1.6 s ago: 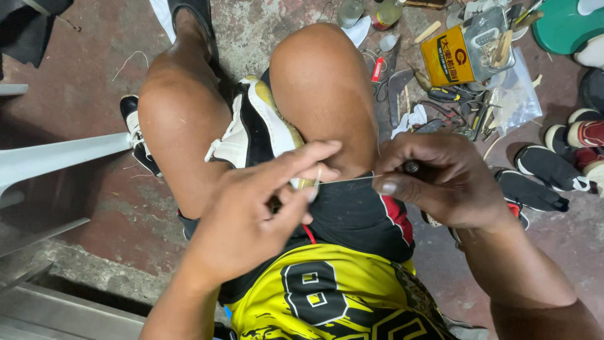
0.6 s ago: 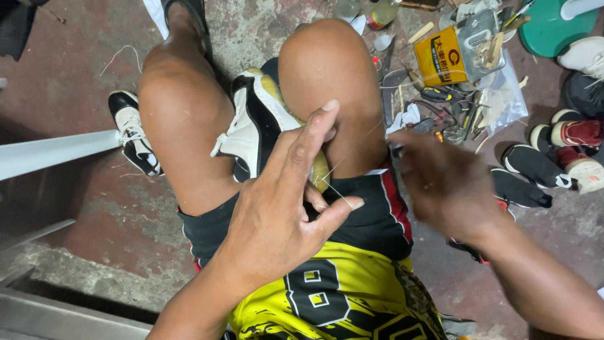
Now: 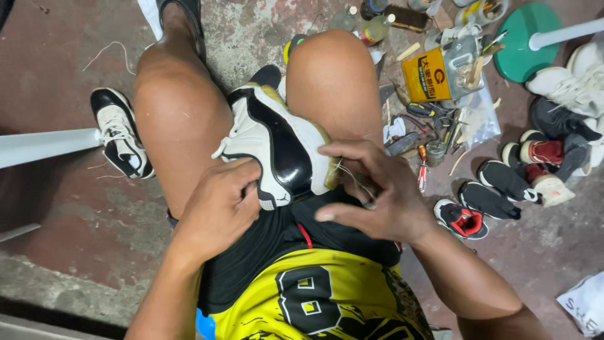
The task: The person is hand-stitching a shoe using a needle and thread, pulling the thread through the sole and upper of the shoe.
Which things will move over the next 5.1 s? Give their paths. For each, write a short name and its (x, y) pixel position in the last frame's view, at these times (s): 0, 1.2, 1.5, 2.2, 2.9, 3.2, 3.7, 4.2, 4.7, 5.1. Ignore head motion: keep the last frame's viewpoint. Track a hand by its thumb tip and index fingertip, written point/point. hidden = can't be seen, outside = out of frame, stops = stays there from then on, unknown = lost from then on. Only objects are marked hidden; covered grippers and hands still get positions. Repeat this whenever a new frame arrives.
white and black sneaker: (276, 146) (277, 144) (274, 142) (278, 144) (279, 141) (275, 136) (253, 139) (287, 171) (324, 183) (300, 182)
stitching awl: (363, 189) (360, 165) (372, 160) (408, 147) (335, 113) (351, 93) (426, 148) (396, 256) (415, 216) (435, 219)
white stitching thread: (349, 174) (351, 160) (329, 156) (353, 149) (188, 189) (320, 127) (344, 162) (366, 232) (392, 192) (416, 166)
left hand: (248, 185)/(243, 189) (262, 180)/(260, 174) (268, 176)/(262, 177) (271, 182)/(265, 184) (278, 183)/(260, 189) (250, 170)/(250, 181) (263, 191)/(273, 176) (306, 222)/(310, 210) (324, 216)/(332, 203) (256, 205)/(277, 171)
right hand: (322, 213)/(332, 154) (321, 187)/(332, 146) (326, 195)/(344, 116) (385, 151)/(387, 162) (308, 115)/(332, 136) (333, 106)/(344, 129) (406, 156)/(400, 153) (359, 238)/(376, 237) (387, 213)/(391, 210) (444, 202)/(424, 199)

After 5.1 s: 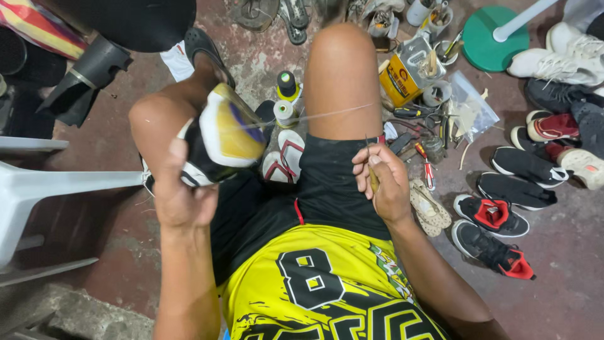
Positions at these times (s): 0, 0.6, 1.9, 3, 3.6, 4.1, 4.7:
white and black sneaker: (219, 135) (203, 128) (226, 112) (222, 132) (231, 110) (165, 24) (132, 11)
stitching awl: (373, 175) (361, 167) hidden hidden hidden hidden hidden
red lighter: hidden hidden (353, 94) (340, 105) (376, 80) outside (204, 27)
white stitching thread: (316, 115) (303, 123) (286, 186) (279, 198) (318, 169) (287, 77) (306, 91)
left hand: (179, 147)/(201, 129) (191, 143)/(208, 128) (198, 114)/(212, 113) (194, 145)/(203, 141) (217, 122)/(224, 117) (180, 36)/(183, 30) (173, 13)/(174, 39)
right hand: (375, 156)/(358, 158) (363, 157)/(350, 159) (364, 135)/(360, 135) (336, 110)/(343, 96) (382, 72)/(376, 69) (245, 2)/outside (211, 36)/(207, 47)

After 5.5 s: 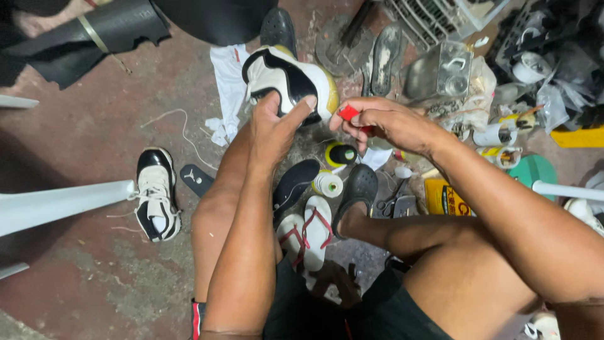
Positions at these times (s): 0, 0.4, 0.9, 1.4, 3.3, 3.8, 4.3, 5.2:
white and black sneaker: (288, 83) (266, 69) (253, 70) (243, 72) hidden hidden hidden (284, 110)
red lighter: (352, 116) (343, 117) (336, 113) (334, 116) hidden outside outside (516, 156)
left hand: (311, 100)/(307, 99) (303, 102)/(292, 103) (302, 104)/(286, 106) (307, 111)/(284, 120) unknown
right hand: (355, 122)/(335, 131) (345, 101)/(331, 128) (332, 92)/(329, 118) (335, 96)/(325, 118) outside outside outside (504, 167)/(489, 161)

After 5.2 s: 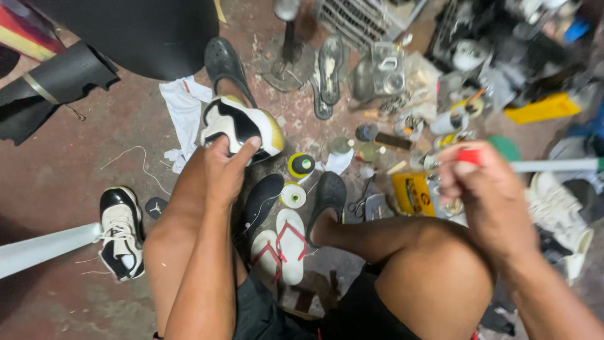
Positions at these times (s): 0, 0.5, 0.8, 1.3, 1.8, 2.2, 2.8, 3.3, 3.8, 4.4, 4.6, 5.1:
white and black sneaker: (241, 127) (193, 86) (179, 78) (194, 75) (192, 70) (199, 72) (199, 73) (202, 73) (199, 76) (205, 81) (205, 82) (257, 103)
red lighter: (467, 157) (305, 152) (304, 147) (306, 146) (312, 147) (314, 147) (315, 148) (315, 149) (316, 153) (314, 154) (313, 155) outside
left hand: (255, 140)/(252, 136) (255, 129)/(236, 137) (255, 131)/(234, 135) (267, 136)/(243, 145) (275, 139)/(247, 147) (276, 140)/(245, 152) (276, 141)/(246, 152) (276, 143)/(243, 155) (270, 143)/(243, 151) (276, 149)/(241, 162) (274, 147)/(242, 158) (240, 130)/(243, 123)
right hand: (457, 168)/(444, 162) (313, 128)/(295, 148) (306, 118)/(294, 151) (310, 119)/(293, 149) (317, 120)/(298, 147) (319, 122)/(305, 153) (319, 123)/(302, 151) (319, 125)/(300, 152) (315, 127)/(306, 159) (317, 132)/(303, 159) (315, 129)/(300, 158) (571, 202)/(572, 184)

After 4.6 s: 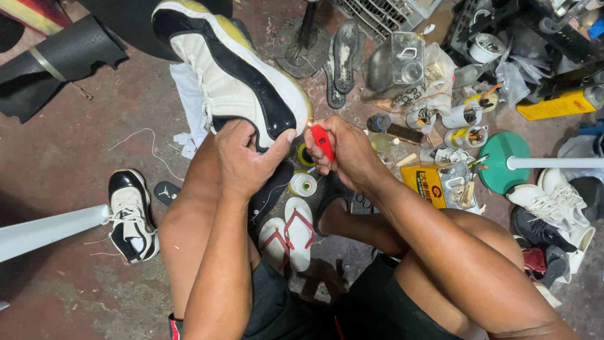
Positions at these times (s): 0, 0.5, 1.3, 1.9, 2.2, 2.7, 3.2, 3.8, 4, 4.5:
white and black sneaker: (233, 74) (271, 98) (282, 124) (304, 129) (314, 141) (235, 177) (283, 191) (310, 207) (316, 212) (314, 206)
stitching awl: hidden hidden hidden (374, 224) (462, 217) hidden hidden (398, 295) stops
red lighter: (322, 141) (572, 138) (392, 175) stops
white stitching thread: hidden hidden hidden hidden hidden (329, 225) (335, 244) (340, 259) (343, 267) (340, 270)
left hand: (290, 132)/(261, 143) (256, 120)/(258, 116) (275, 137)/(269, 122) (292, 151)/(292, 139) (302, 187)/(295, 151) (220, 232)/(226, 175) (298, 251)/(292, 225) (321, 265)/(315, 241) (323, 271)/(318, 245) (323, 272)/(314, 248)
right hand: (324, 118)/(311, 143) (533, 155)/(532, 143) (362, 225)/(366, 224) (380, 207)/(373, 209) (475, 197)/(448, 196) (436, 230)/(417, 227) unknown

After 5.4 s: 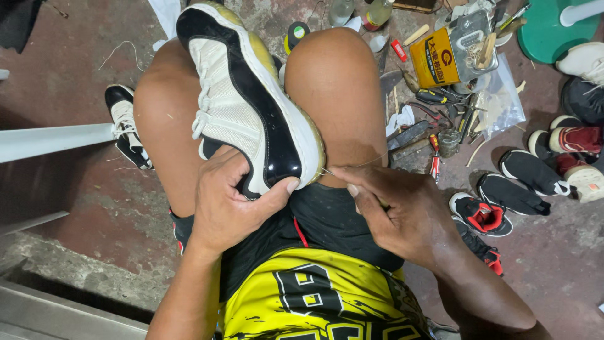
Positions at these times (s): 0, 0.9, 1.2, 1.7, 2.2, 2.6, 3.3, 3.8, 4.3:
white and black sneaker: (250, 104) (247, 107) (241, 106) (242, 111) (240, 116) (255, 132) (249, 129) (259, 127) (258, 126)
stitching awl: (363, 192) (329, 171) (323, 173) (320, 178) (344, 192) (364, 177) (352, 177) (323, 179) hidden
white stitching thread: (326, 171) (349, 166) (321, 174) (277, 186) (230, 199) (190, 211) (232, 207) (325, 178) hidden
left hand: (290, 184)/(269, 172) (293, 186)/(274, 175) (293, 186)/(274, 180) (290, 192)/(274, 183) (275, 200)/(260, 193) (101, 231)/(91, 226) (190, 206)/(204, 213) (249, 174)/(248, 185) (255, 186)/(265, 189)
right hand: (358, 192)/(340, 169) (365, 199)/(343, 170) (359, 193)/(336, 169) (344, 190)/(334, 179) (332, 185)/(330, 180) (352, 184)/(352, 180) (337, 183)/(344, 180) (330, 188)/(336, 180) (327, 194)/(323, 187)

